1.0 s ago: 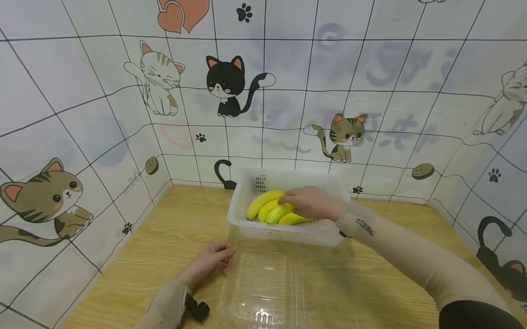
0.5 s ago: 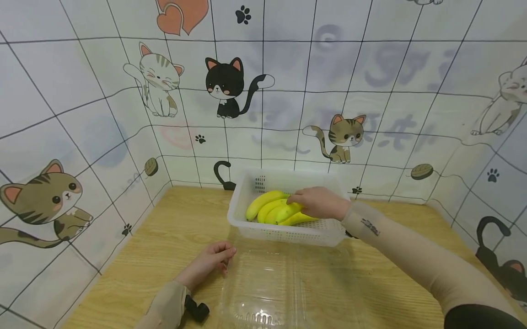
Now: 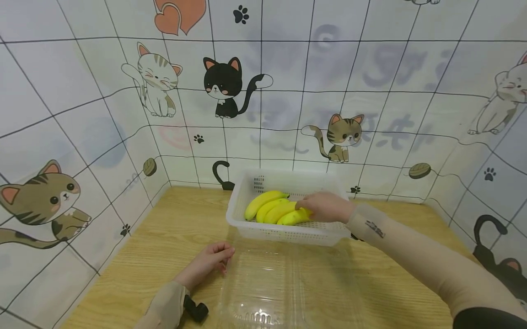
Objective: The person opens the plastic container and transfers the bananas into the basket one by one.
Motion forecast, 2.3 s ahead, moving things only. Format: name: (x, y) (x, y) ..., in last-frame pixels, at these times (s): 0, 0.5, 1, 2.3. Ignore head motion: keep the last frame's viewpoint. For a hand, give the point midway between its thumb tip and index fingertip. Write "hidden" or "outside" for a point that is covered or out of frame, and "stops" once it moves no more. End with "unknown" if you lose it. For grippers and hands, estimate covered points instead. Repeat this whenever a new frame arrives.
right hand: (306, 214) (309, 222) stops

